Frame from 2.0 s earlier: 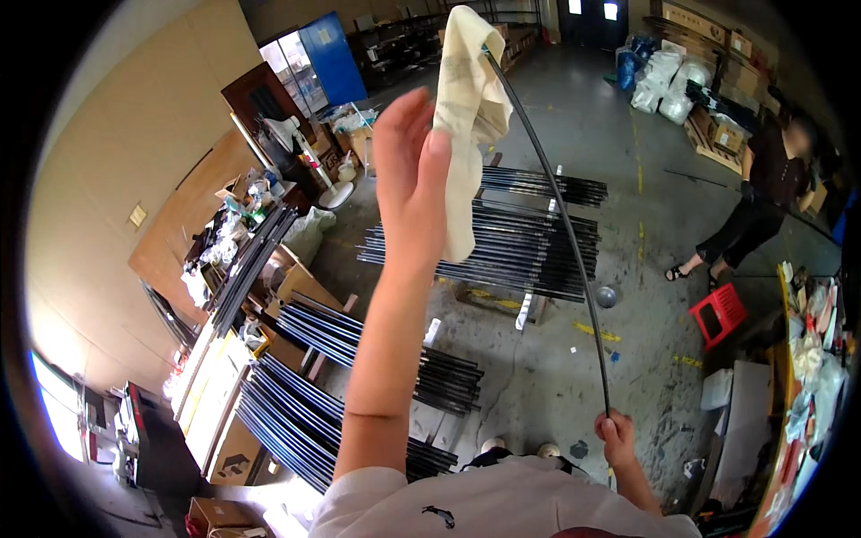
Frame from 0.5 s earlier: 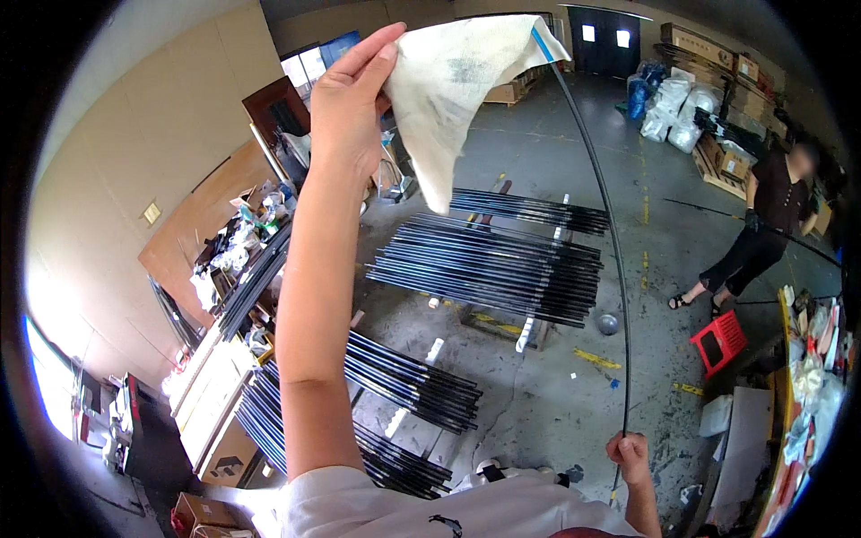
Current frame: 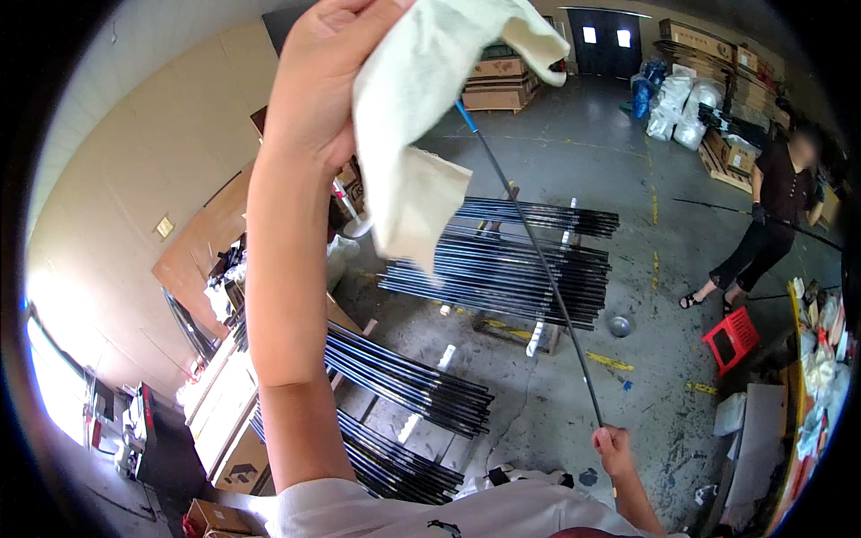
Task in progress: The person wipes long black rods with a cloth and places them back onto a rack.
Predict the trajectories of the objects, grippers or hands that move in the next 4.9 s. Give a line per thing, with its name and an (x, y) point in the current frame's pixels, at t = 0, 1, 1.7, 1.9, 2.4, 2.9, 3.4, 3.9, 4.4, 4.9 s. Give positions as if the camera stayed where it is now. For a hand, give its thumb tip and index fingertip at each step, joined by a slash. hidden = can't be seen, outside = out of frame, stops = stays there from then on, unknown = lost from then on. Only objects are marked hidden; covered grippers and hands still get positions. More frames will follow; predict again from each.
cream wiping cloth: (424, 101) (451, 147) (418, 176) (468, 255) (509, 322) (534, 380) (572, 391) (562, 407) (522, 441) (526, 460)
thin blue-tipped cleaning rod: (552, 276) (551, 297) (532, 314) (538, 352) (545, 372) (542, 446) (542, 457) (552, 477) (558, 511) (569, 483)
black rod tube with gold label: hidden hidden hidden hidden hidden hidden (375, 392) (368, 411) (322, 359) (441, 353)
left hand: outside (433, 64)/(451, 59) (378, 71)/(418, 55) (426, 126)/(449, 115) (520, 312)/(523, 303) (458, 406)/(460, 409) (473, 438)/(469, 442) (464, 458)/(463, 458) (394, 396)/(399, 383) (483, 389)/(499, 381)
right hand: (599, 429)/(598, 448) (598, 442)/(604, 456) (588, 448)/(588, 462) (576, 443)/(572, 435) (521, 362)/(533, 319) (539, 393)/(537, 371) (565, 402)/(576, 391) (564, 418)/(568, 397) (534, 454)/(529, 433) (549, 474)/(539, 456)

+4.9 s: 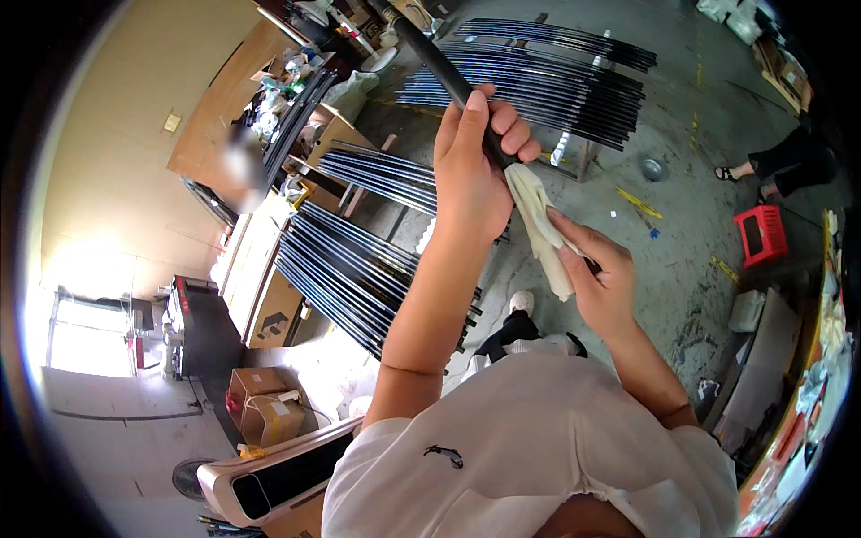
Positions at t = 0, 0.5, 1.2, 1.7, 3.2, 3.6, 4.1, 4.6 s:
cream wiping cloth: (538, 222) (541, 257) hidden hidden hidden hidden hidden hidden
thin blue-tipped cleaning rod: (589, 264) (567, 257) (512, 280) (480, 282) (525, 345) (510, 339) (522, 351) (530, 359)
black rod tube with gold label: (424, 51) (418, 77) (345, 110) (271, 146) (321, 219) (298, 225) (322, 250) (316, 232)
left hand: (476, 94)/(497, 92) (493, 147)/(501, 139) (406, 163)/(425, 171) (274, 151)/(290, 148) (371, 255)/(396, 258) (324, 243)/(346, 252) (348, 270)/(370, 272) (364, 268)/(389, 275)
right hand: (566, 249)/(554, 216) (540, 241)/(557, 208) (547, 323)/(532, 325) (590, 368)/(585, 377) (524, 347)/(519, 333) (557, 368)/(544, 336) (537, 364)/(522, 326) (531, 362)/(518, 331)

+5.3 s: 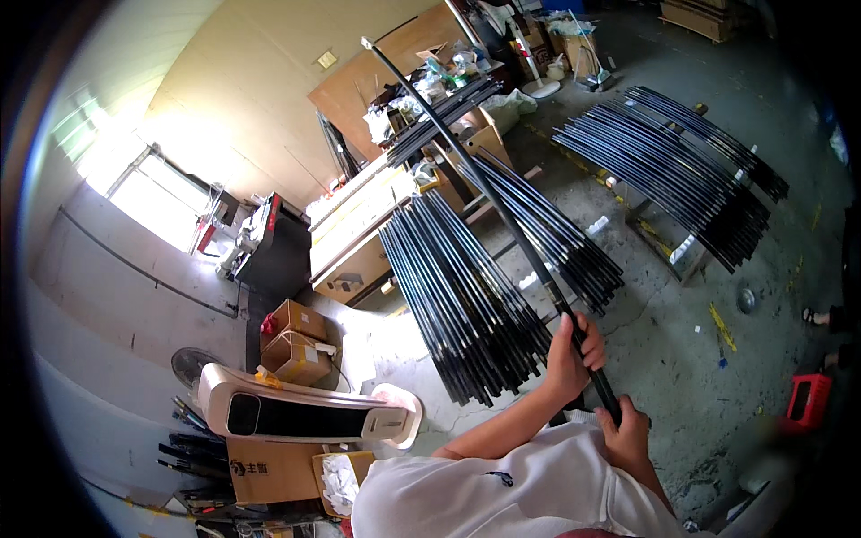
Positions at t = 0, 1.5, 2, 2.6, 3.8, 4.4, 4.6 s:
cream wiping cloth: (367, 43) (438, 37) (350, 0) hidden (646, 302) (588, 215) (508, 145)
thin blue-tipped cleaning rod: hidden hidden outside hidden (652, 356) (632, 341) (633, 358)
black rod tube with gold label: (504, 215) (537, 262) (580, 266) (590, 153) (643, 169) (574, 115) (463, 66)
left hand: (561, 314)/(583, 330) (410, 21)/(393, 29) outside (638, 368)/(645, 346) (673, 263)/(669, 263) (606, 161)/(604, 170) (500, 92)/(503, 105)
right hand: (598, 411)/(613, 409) (633, 510)/(635, 516) (616, 509)/(616, 517) (635, 376)/(639, 378) (643, 366)/(648, 360) (638, 376)/(638, 378) (636, 408)/(633, 411)

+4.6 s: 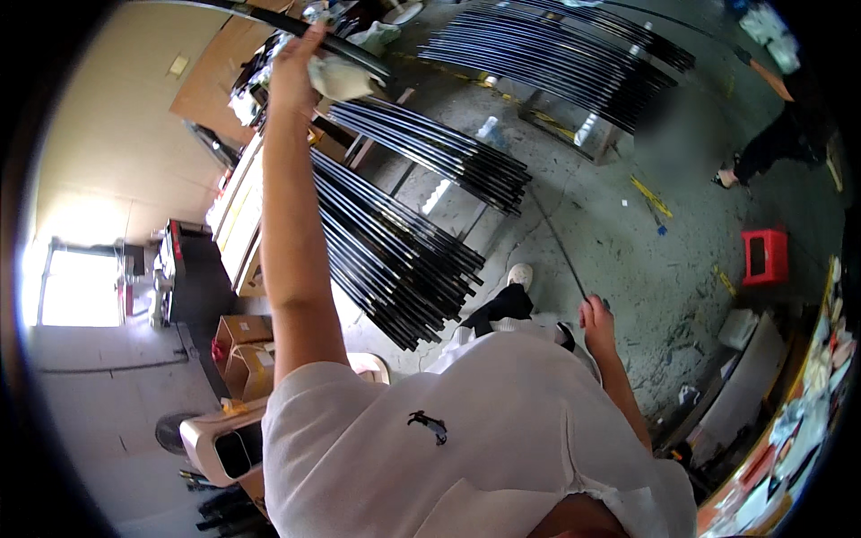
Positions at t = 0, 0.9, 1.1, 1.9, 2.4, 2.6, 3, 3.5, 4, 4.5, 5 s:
cream wiping cloth: (342, 78) (449, 323) (455, 321) (442, 301) (509, 153) (546, 229) (572, 244) (559, 239) (577, 251) (581, 251) (477, 98)
thin blue-tipped cleaning rod: (562, 253) (618, 222) (629, 226) (628, 226) (591, 190) (583, 179) (575, 205) (571, 197) (581, 187) (591, 189) (580, 205)
black rod tube with gold label: (269, 17) (366, 249) (371, 246) hidden hidden hidden hidden hidden hidden hidden hidden
left hand: (316, 27)/(326, 40) (441, 292)/(439, 304) (446, 294)/(444, 304) (438, 284)/(434, 288) (511, 170)/(523, 164) (555, 232)/(564, 232) (551, 258)/(553, 253) (534, 245)/(551, 220) (567, 255)/(573, 241) (561, 250)/(555, 246) (470, 44)/(475, 50)
right hand: (584, 304)/(582, 306) (615, 275)/(613, 285) (624, 282)/(622, 290) (619, 278)/(615, 287) (600, 257)/(601, 252) (593, 249)/(600, 226) (573, 257)/(579, 231) (566, 250)/(572, 228) (583, 252)/(588, 236) (596, 259)/(598, 239) (606, 265)/(592, 265)

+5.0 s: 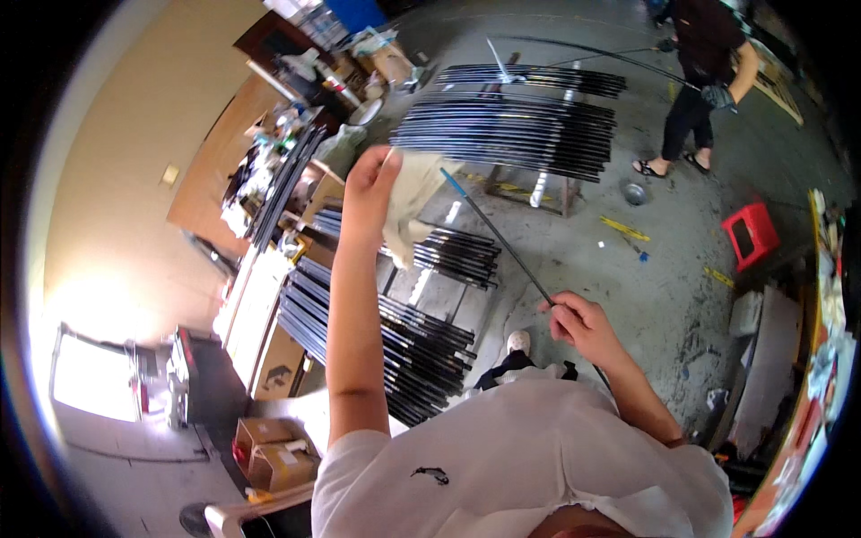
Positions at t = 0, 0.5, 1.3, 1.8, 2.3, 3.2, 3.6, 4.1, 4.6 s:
cream wiping cloth: (412, 199) (482, 162) (480, 227) (507, 281) (507, 241) (554, 263) (530, 255) (482, 264) (502, 283)
thin blue-tipped cleaning rod: (522, 264) (522, 261) (527, 281) (540, 317) (528, 288) (538, 321) hidden hidden hidden
black rod tube with matte grip: hidden hidden hidden hidden hidden (403, 267) (366, 285) (330, 171) (331, 143)
left hand: (396, 156)/(403, 159) (481, 152)/(475, 141) (472, 162)/(481, 151) (484, 214)/(494, 218) (502, 259)/(532, 255) (470, 293)/(469, 293) (438, 298)/(436, 298) (365, 190)/(367, 181) (356, 161)/(369, 152)
right hand: (557, 309)/(545, 312) (557, 305)/(547, 310) (558, 327)/(549, 332) (553, 316)/(563, 276) (533, 282)/(525, 257) (559, 289)/(553, 268) (543, 281)/(537, 261) (515, 294)/(504, 273) (541, 316)/(530, 295)

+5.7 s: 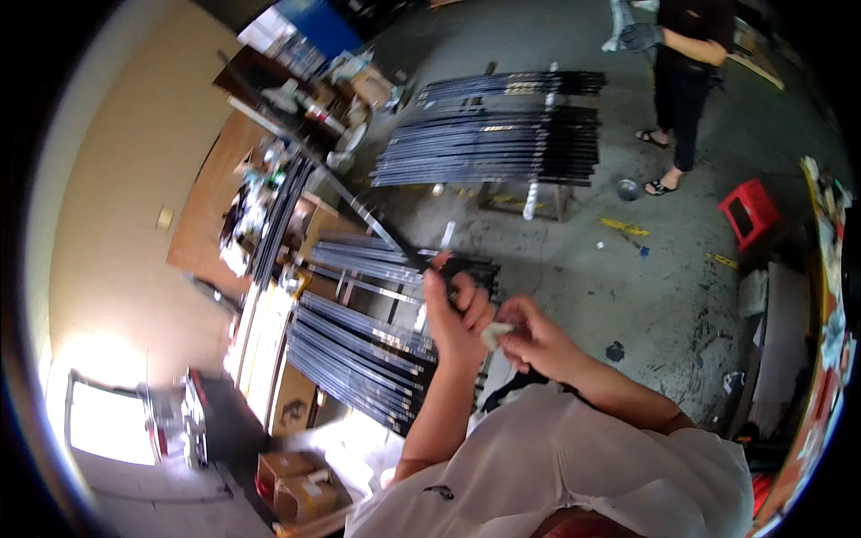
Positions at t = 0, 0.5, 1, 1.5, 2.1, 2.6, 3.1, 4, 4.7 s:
cream wiping cloth: (495, 335) (378, 301) hidden hidden hidden hidden hidden hidden hidden
thin blue-tipped cleaning rod: (572, 391) (506, 361) (488, 348) (498, 348) (484, 347) (499, 333) (518, 337) (503, 342) (498, 356)
black rod tube with matte grip: (370, 219) (290, 237) (295, 227) (287, 234) (290, 227) (348, 229) (298, 206) (346, 234) (331, 249)
left hand: (427, 276)/(449, 258) (321, 262)/(339, 255) (321, 245)/(335, 244) (299, 232)/(311, 238) (311, 242)/(323, 249) (395, 262)/(414, 273) (302, 204)/(316, 205) (361, 243)/(377, 251) (342, 256)/(360, 268)
right hand: (501, 340)/(502, 320) (548, 380)/(548, 393) (529, 375)/(521, 385) (576, 395)/(564, 389) (551, 387)/(536, 386) (520, 353)/(507, 351) (588, 385)/(586, 396) (528, 357)/(526, 375) (537, 385)/(522, 360)

